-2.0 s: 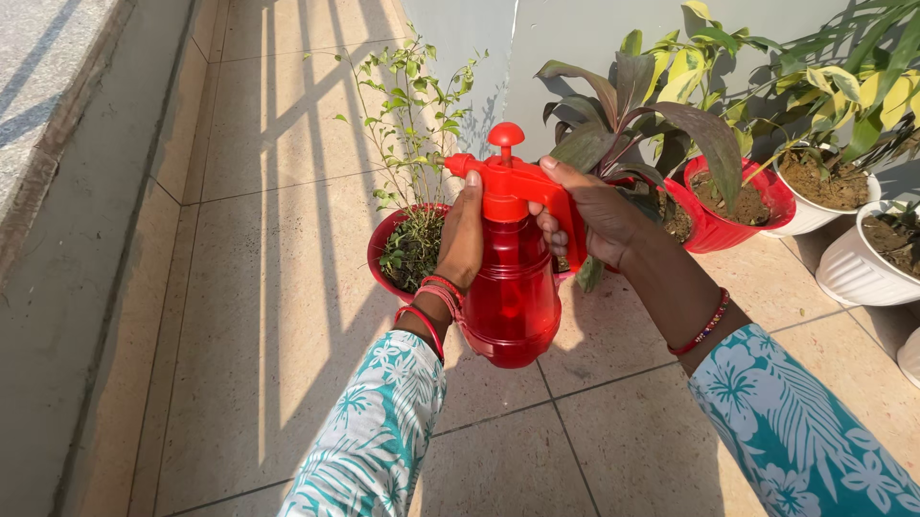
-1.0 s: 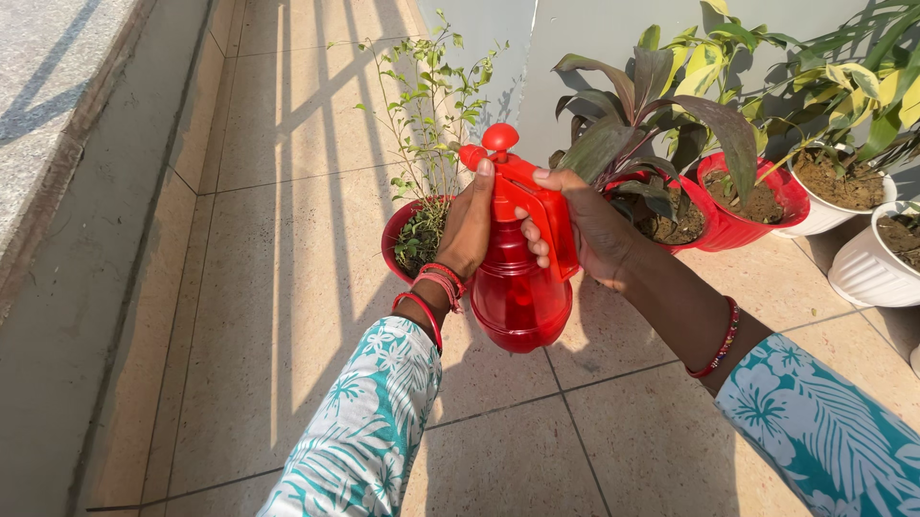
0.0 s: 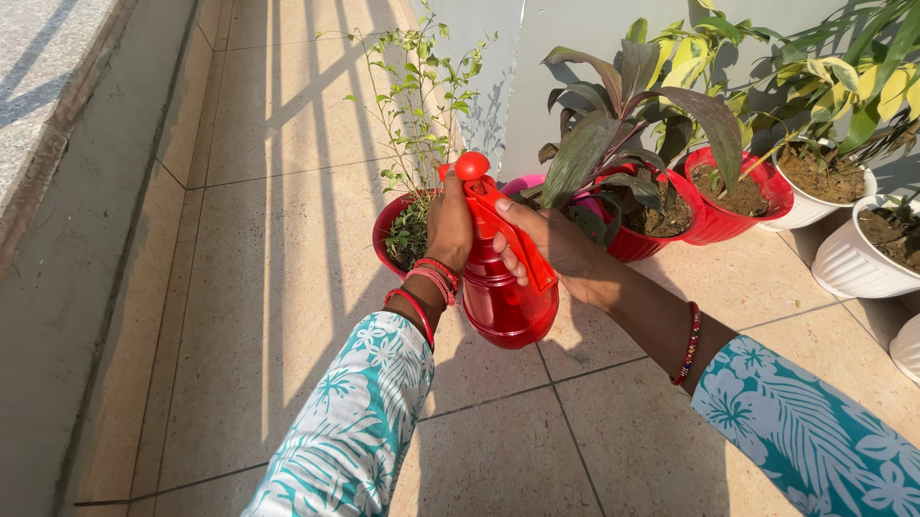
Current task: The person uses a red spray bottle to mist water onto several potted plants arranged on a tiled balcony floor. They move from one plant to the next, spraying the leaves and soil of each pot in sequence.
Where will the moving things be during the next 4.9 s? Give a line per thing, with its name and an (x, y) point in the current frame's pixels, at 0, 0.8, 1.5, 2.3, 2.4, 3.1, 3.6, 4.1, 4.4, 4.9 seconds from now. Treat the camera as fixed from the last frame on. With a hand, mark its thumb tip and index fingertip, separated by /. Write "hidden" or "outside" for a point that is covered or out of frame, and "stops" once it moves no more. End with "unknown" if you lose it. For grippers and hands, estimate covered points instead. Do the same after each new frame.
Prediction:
red pump spray bottle: (502, 266) (489, 277) (494, 284) (491, 287) (491, 291) (508, 295) (516, 300) (506, 302) stops
left hand: (446, 163)/(484, 191) (441, 172)/(468, 206) (446, 183)/(464, 216) (459, 195)/(470, 220) (460, 198)/(468, 223) (473, 203)/(479, 233) (488, 206)/(492, 233) (482, 213)/(488, 239) (487, 213)/(497, 236) (465, 210)/(484, 236)
right hand: (502, 198)/(495, 236) (509, 192)/(493, 248) (510, 196)/(497, 256) (501, 213)/(495, 265) (500, 215)/(496, 266) (508, 213)/(513, 270) (525, 216)/(523, 272) (521, 233)/(513, 281) (533, 230)/(520, 284) (512, 232)/(515, 281)

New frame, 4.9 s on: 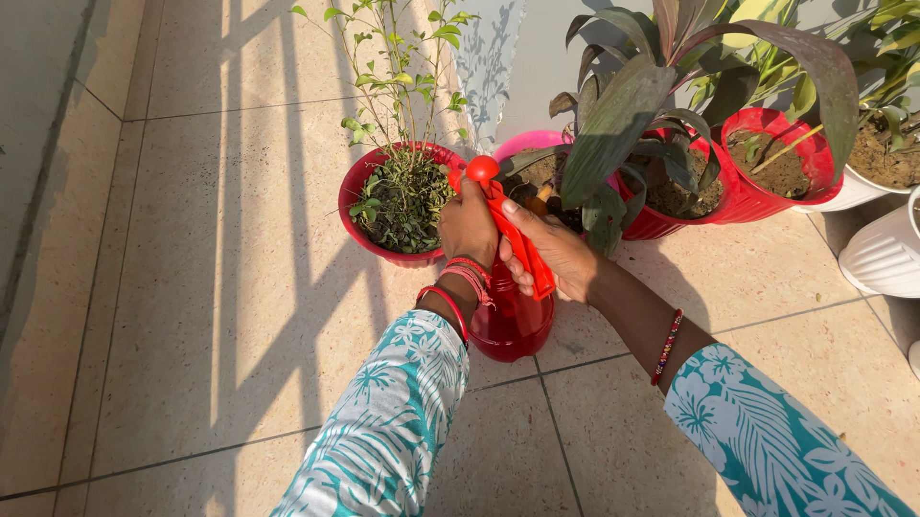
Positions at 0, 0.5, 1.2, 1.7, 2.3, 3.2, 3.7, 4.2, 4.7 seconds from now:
red pump spray bottle: (505, 276) (510, 283) (509, 280) (500, 276) (495, 279) (484, 290) (483, 284) (477, 273) (496, 241)
left hand: (465, 171)/(484, 202) (464, 187)/(474, 219) (458, 182)/(476, 211) (438, 181)/(463, 211) (434, 171)/(467, 204) (435, 195)/(453, 221) (433, 185)/(452, 215) (435, 170)/(450, 206) (443, 128)/(476, 156)
right hand: (516, 200)/(515, 254) (529, 199)/(519, 268) (514, 202)/(513, 263) (499, 224)/(501, 256) (492, 204)/(499, 254) (482, 220)/(491, 280) (483, 213)/(488, 277) (477, 206)/(480, 265) (506, 155)/(507, 216)

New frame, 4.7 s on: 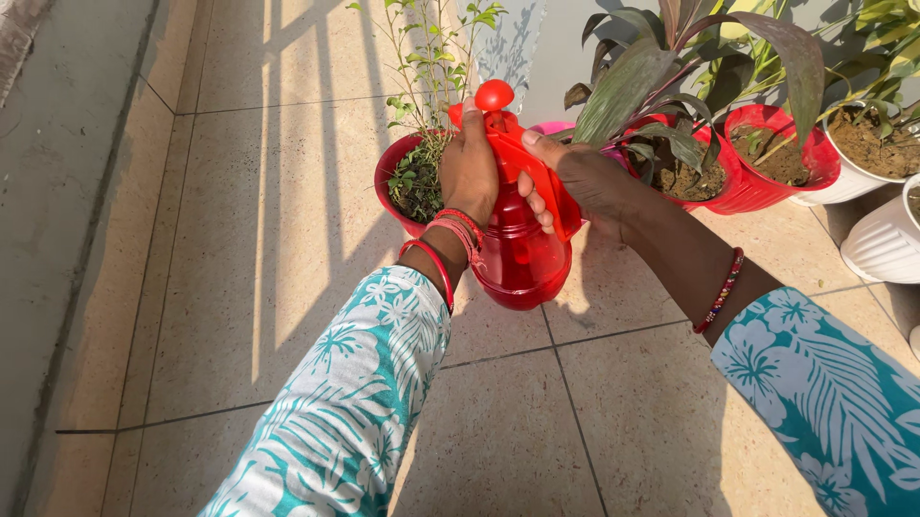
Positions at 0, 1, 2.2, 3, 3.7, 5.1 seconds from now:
red pump spray bottle: (515, 215) (546, 206) (541, 215) (557, 188) (559, 209) (521, 211)
left hand: (466, 102)/(496, 134) (403, 108)/(394, 112) (440, 111)/(449, 100) (492, 125)/(490, 113) (504, 97)/(533, 117) (468, 92)/(518, 126)
right hand: (529, 126)/(528, 189) (556, 104)/(549, 166) (541, 131)/(537, 185) (572, 102)/(557, 153) (577, 123)/(571, 171) (545, 125)/(531, 196)

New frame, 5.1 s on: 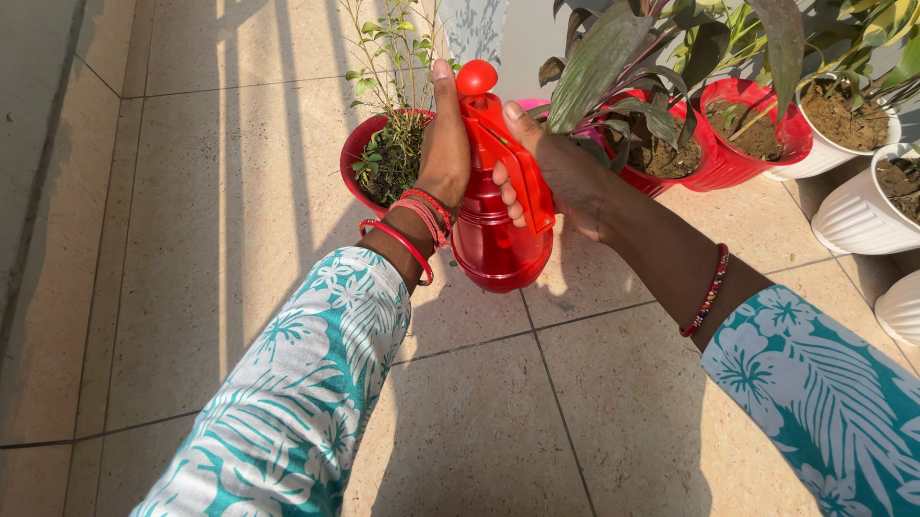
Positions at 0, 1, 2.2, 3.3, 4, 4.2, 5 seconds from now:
red pump spray bottle: (494, 194) (488, 213) (508, 232) (502, 235) (511, 223) (511, 211) (482, 189)
left hand: (437, 69)/(490, 106) (446, 66)/(469, 123) (487, 117)/(463, 117) (458, 16)/(437, 43) (483, 55)/(466, 70) (418, 56)/(426, 83) (430, 50)/(496, 113)
right hand: (517, 103)/(505, 178) (513, 121)/(500, 177) (506, 140)/(502, 182) (506, 120)/(498, 166) (509, 125)/(502, 162) (518, 117)/(504, 154) (516, 82)/(486, 161)

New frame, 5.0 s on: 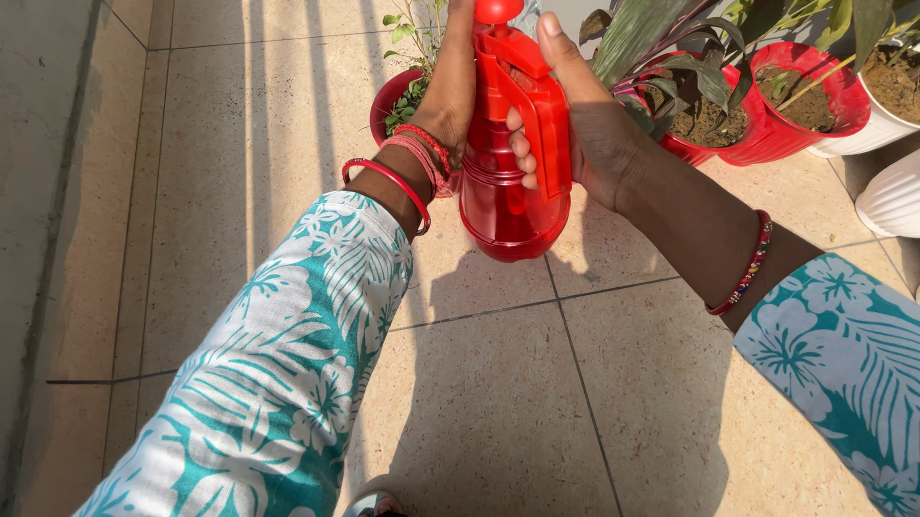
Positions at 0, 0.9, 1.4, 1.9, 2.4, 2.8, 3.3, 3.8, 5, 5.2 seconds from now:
red pump spray bottle: (510, 151) (501, 167) (485, 179) (464, 190) (460, 193) (460, 196) (488, 194) (525, 195) (529, 189) (545, 175)
left hand: outside/(528, 69) (488, 12)/(519, 70) (458, 36)/(495, 81) (452, 62)/(474, 87) (443, 65)/(467, 86) (445, 74)/(468, 96) (479, 67)/(498, 91) (520, 74)/(533, 95) (491, 52)/(513, 93) (497, 37)/(519, 81)
right hand: (556, 29)/(516, 120) (523, 82)/(502, 144) (514, 97)/(502, 163) (502, 100)/(471, 159) (500, 98)/(464, 159) (487, 117)/(472, 173) (521, 117)/(499, 172) (558, 130)/(537, 183) (561, 87)/(548, 155) (606, 31)/(580, 109)

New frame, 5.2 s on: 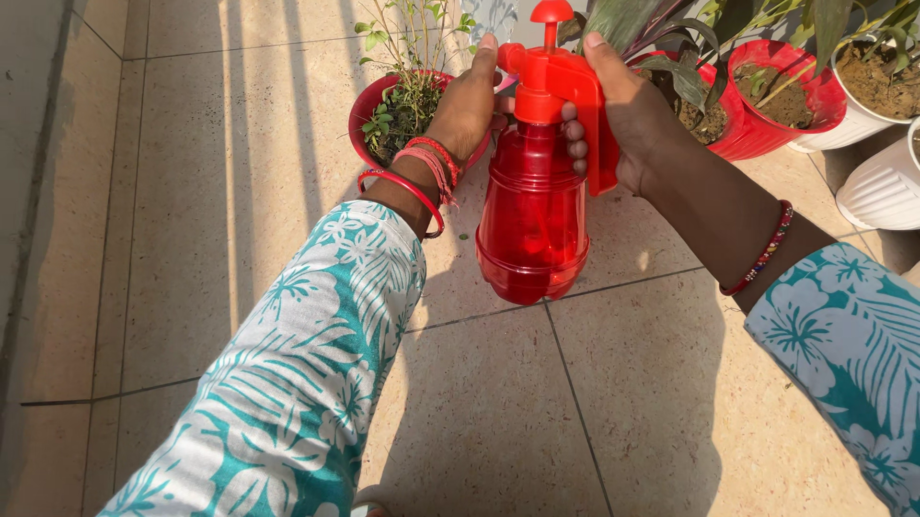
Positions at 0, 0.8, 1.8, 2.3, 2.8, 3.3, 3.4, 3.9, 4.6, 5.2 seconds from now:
red pump spray bottle: (536, 177) (516, 182) (511, 210) (504, 222) (519, 236) (512, 240) (506, 239) (476, 225) (499, 246) (537, 235)
left hand: (485, 39)/(508, 82) (536, 148)/(516, 98) (514, 169)/(523, 151) (516, 175)/(525, 163) (517, 189)/(523, 169) (507, 197)/(512, 187) (498, 194)/(506, 185) (466, 182)/(470, 166) (491, 200)/(498, 188) (525, 189)/(535, 180)
right hand: (594, 32)/(569, 111) (577, 29)/(543, 100) (509, 100)/(510, 151) (520, 110)/(488, 150) (527, 114)/(500, 178) (496, 128)/(505, 184) (490, 126)/(487, 180) (454, 114)/(476, 176) (478, 136)/(496, 192) (533, 111)/(535, 180)

